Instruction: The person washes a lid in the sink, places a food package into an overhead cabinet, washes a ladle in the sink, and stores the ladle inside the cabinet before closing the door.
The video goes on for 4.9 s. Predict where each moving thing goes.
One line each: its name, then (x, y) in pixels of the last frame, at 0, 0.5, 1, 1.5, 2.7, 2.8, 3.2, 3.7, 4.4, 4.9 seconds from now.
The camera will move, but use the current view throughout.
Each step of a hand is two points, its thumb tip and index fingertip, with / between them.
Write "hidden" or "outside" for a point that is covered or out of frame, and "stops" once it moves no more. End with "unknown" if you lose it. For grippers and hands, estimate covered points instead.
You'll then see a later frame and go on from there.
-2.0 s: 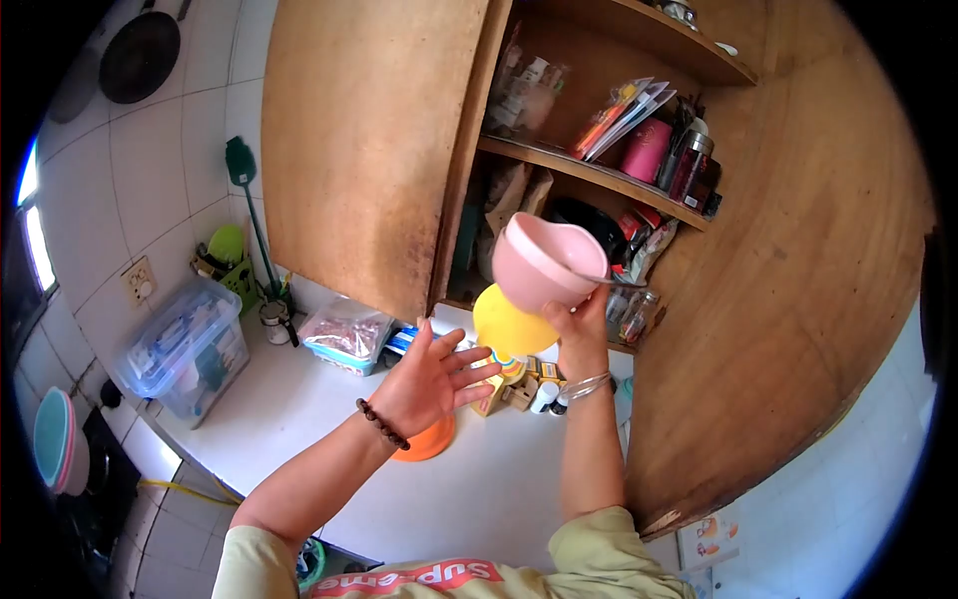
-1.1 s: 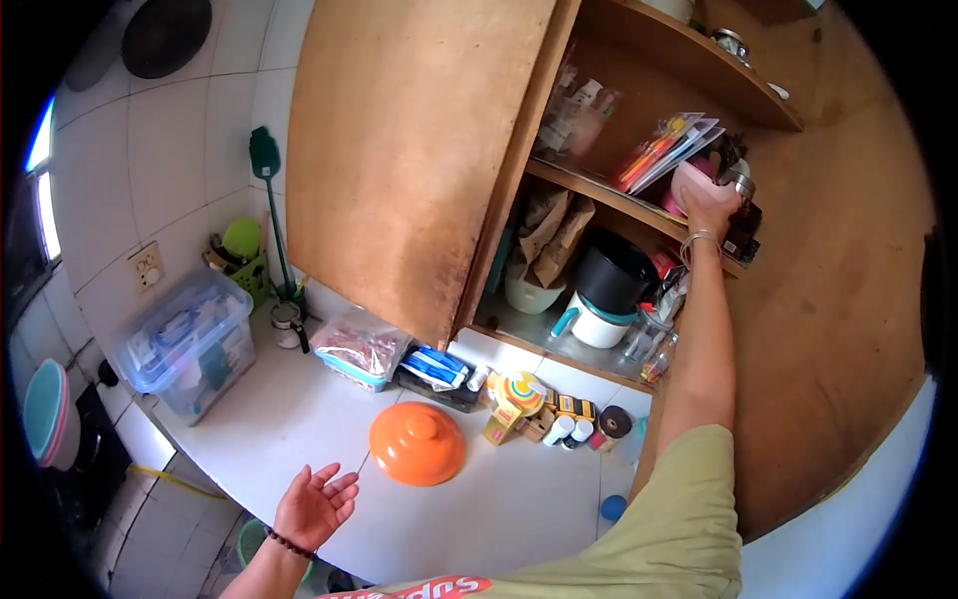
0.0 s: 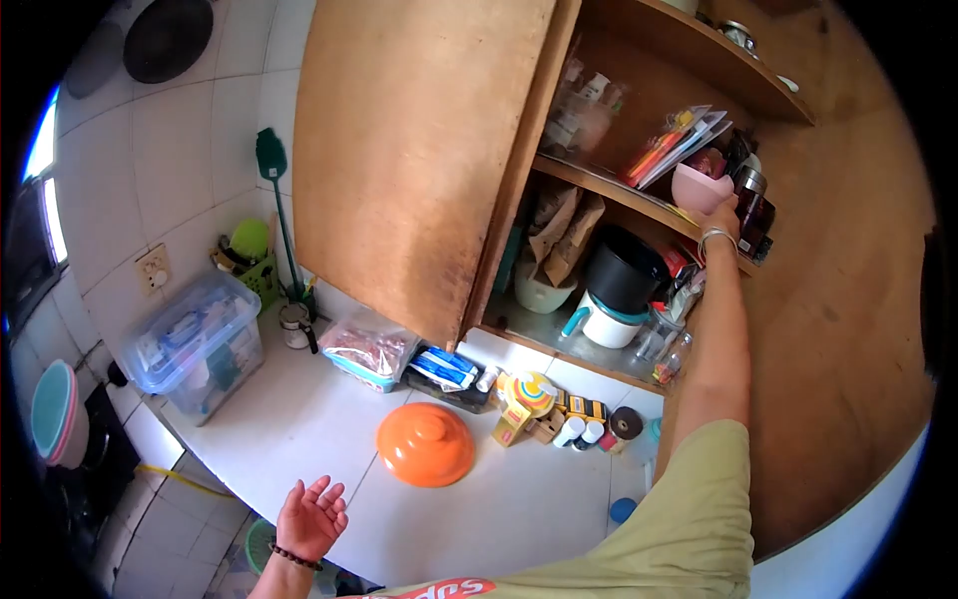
bunch of red utensil packets: (677, 147) (677, 147) (678, 143) (643, 129) (648, 125) (645, 127) (643, 127) (645, 127) (653, 132) (653, 126)
left hand: (298, 481)/(327, 481) (292, 486)/(316, 486) (281, 483)/(304, 481) (284, 485)/(309, 484) (293, 481)/(317, 481) (294, 482)/(319, 482) (300, 477)/(322, 477) (302, 474)/(324, 472) (298, 477)/(321, 477) (294, 479)/(315, 480)
right hand: (693, 209)/(732, 200) (671, 190)/(688, 176) (635, 162)/(645, 175) (636, 164)/(640, 170) (655, 156)/(670, 156) (653, 156)/(665, 160) (670, 145)/(670, 157) (645, 129)/(664, 132) (627, 152)/(635, 125) (618, 159)/(626, 129)

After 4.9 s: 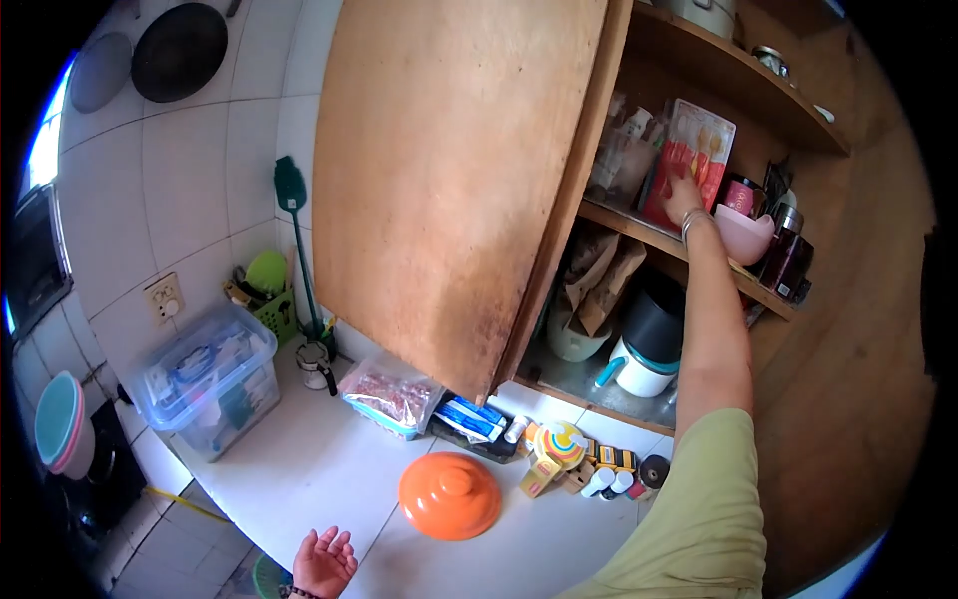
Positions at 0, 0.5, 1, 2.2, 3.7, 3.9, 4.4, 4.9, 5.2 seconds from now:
right hand: (659, 200)/(666, 167) (654, 188)/(665, 159) (669, 169)/(702, 151) (657, 170)/(690, 159) (698, 169)/(710, 163) (681, 161)/(690, 146) (673, 176)/(690, 157) (667, 180)/(691, 155) (649, 177)/(660, 155)

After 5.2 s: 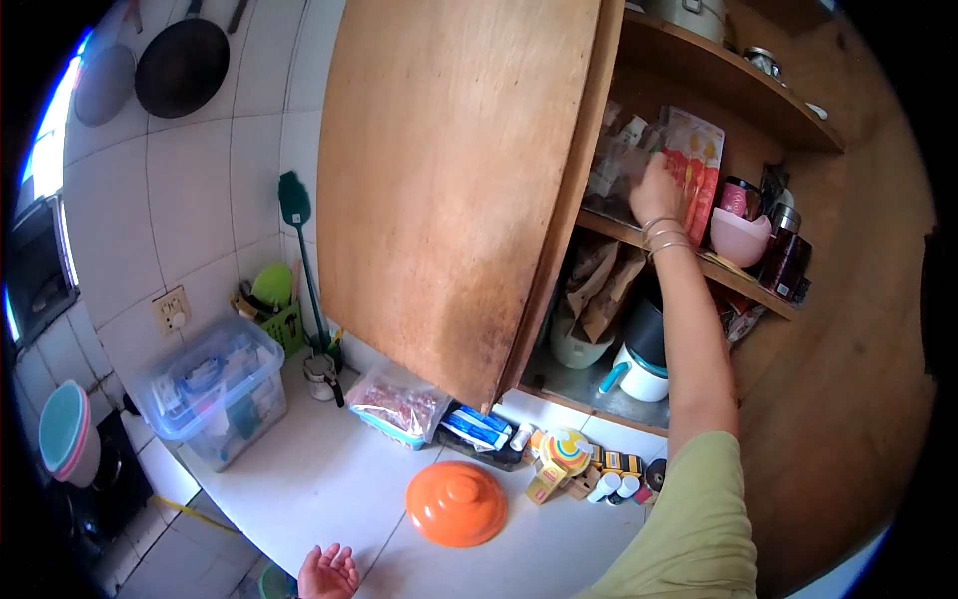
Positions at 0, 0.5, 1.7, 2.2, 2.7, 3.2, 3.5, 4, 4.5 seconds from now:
clear plastic container of packets: (618, 166) (627, 161) (630, 182) stops
wooden cabinet door with yellow handle: (853, 359) (853, 359) (853, 359) (853, 359) (818, 376) (694, 379) (630, 340) stops
plain wooden cabinet door: (451, 199) (451, 199) (451, 199) (451, 199) (451, 199) (451, 199) (435, 227) (428, 246) (432, 234)
left hand: (315, 547)/(334, 545) (309, 549)/(331, 547) (274, 579)/(295, 577) (310, 583)/(333, 582) (324, 580)/(345, 580) (295, 588)/(315, 586) (270, 598)/(286, 592) (281, 589)/(298, 586) outside/(298, 598)
right hand: (645, 184)/(655, 162) (622, 165)/(613, 135) (480, 496)/(498, 468) outside/(563, 589) (682, 570)/(669, 558) (454, 536)/(445, 517) (481, 372)/(463, 331) (508, 354)/(489, 318) (450, 411)/(457, 397)

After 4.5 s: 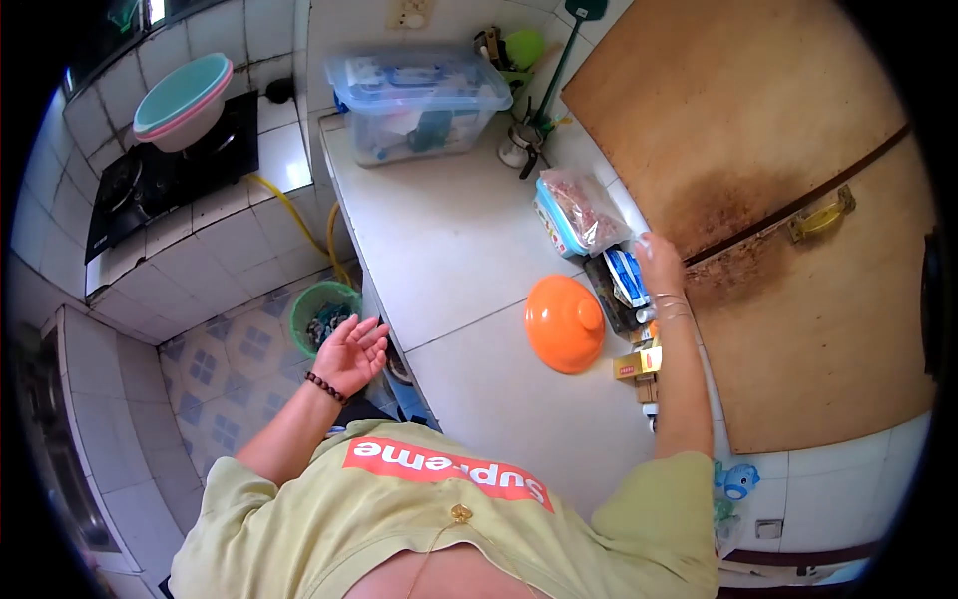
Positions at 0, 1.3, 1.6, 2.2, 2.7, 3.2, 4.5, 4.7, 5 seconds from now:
wooden cabinet door with yellow handle: (831, 299) (831, 299) (831, 299) (901, 303) (868, 520) (846, 513) stops
plain wooden cabinet door: (718, 120) (718, 120) (718, 120) (718, 120) (718, 120) (718, 120) (711, 105) (725, 100) (734, 95)
clear bag of reddish food: (585, 208) (575, 194) (481, 249) (467, 268) (586, 322) (644, 357) (816, 374) (813, 373) (809, 371)
left hand: (355, 315)/(374, 321) (393, 295)/(418, 300) (444, 265)/(475, 262) (430, 289)/(461, 281) (545, 326)/(565, 324) (596, 380)/(617, 357) (654, 212)/(640, 235) (658, 209)/(655, 237) (635, 221)/(639, 241)
right hand: (636, 247)/(646, 240) (610, 231)/(608, 217) (554, 312)/(542, 287) (814, 244)/(824, 240) outside (661, 476)/(700, 457) (796, 416)/(795, 412) (790, 414)/(790, 411) (784, 414)/(784, 410)

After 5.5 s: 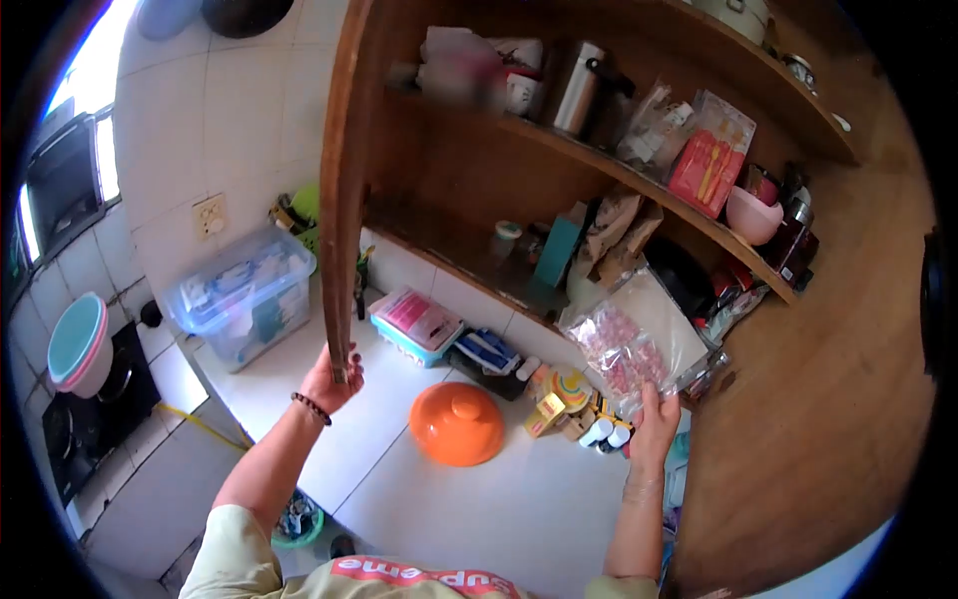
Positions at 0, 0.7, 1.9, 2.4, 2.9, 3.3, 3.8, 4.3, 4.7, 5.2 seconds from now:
plain wooden cabinet door: (344, 180) (294, 189) (294, 211) (280, 203) (236, 191) (249, 208) (252, 193) (260, 196) (251, 198) (241, 187)
clear bag of reddish food: (635, 338) (635, 380) (558, 305) (503, 240) (481, 195) (477, 197) (474, 194) (479, 201) stops
left hand: (333, 339)/(351, 346) (272, 340)/(296, 336) (266, 340)/(291, 334) (261, 337)/(283, 331) (253, 335)/(273, 331) (259, 335)/(278, 329) stops
right hand: (652, 382)/(650, 379) (643, 419)/(645, 427) (573, 342)/(580, 352) (536, 270)/(537, 279) (500, 220)/(506, 216) (492, 201)/(496, 196) (491, 210)/(493, 200) (497, 209)/(496, 208) (498, 202)/(496, 204) (500, 212)/(499, 209)

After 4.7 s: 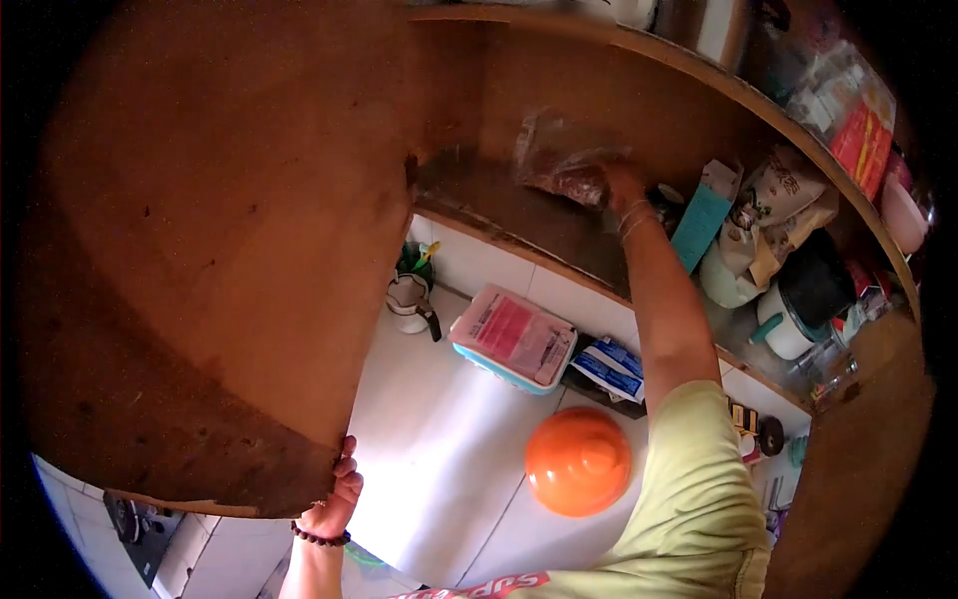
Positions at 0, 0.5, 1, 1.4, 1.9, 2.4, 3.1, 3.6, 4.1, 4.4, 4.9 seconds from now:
wooden cabinet door with yellow handle: (861, 457) (861, 457) (861, 457) (861, 457) hidden hidden (888, 339) (826, 375) (866, 469) hidden hidden
plain wooden cabinet door: (217, 255) (192, 248) (245, 204) (542, 205) (715, 177) (682, 150) (620, 310) stops
left hand: (310, 453)/(333, 431) (316, 454)/(337, 432) (363, 478)/(378, 447) (472, 497)/(472, 452) (591, 429)/(593, 370) (653, 365)/(642, 313) (587, 491)/(589, 445) outside outside outside outside
right hand: (599, 156)/(594, 157) (619, 178)/(613, 172) (646, 415)/(642, 408) (697, 515)/(697, 508) outside/(764, 596) outside/(748, 588) (703, 571)/(721, 542) (652, 389)/(664, 353) (573, 467)/(594, 429) (442, 579)/(416, 565) outside

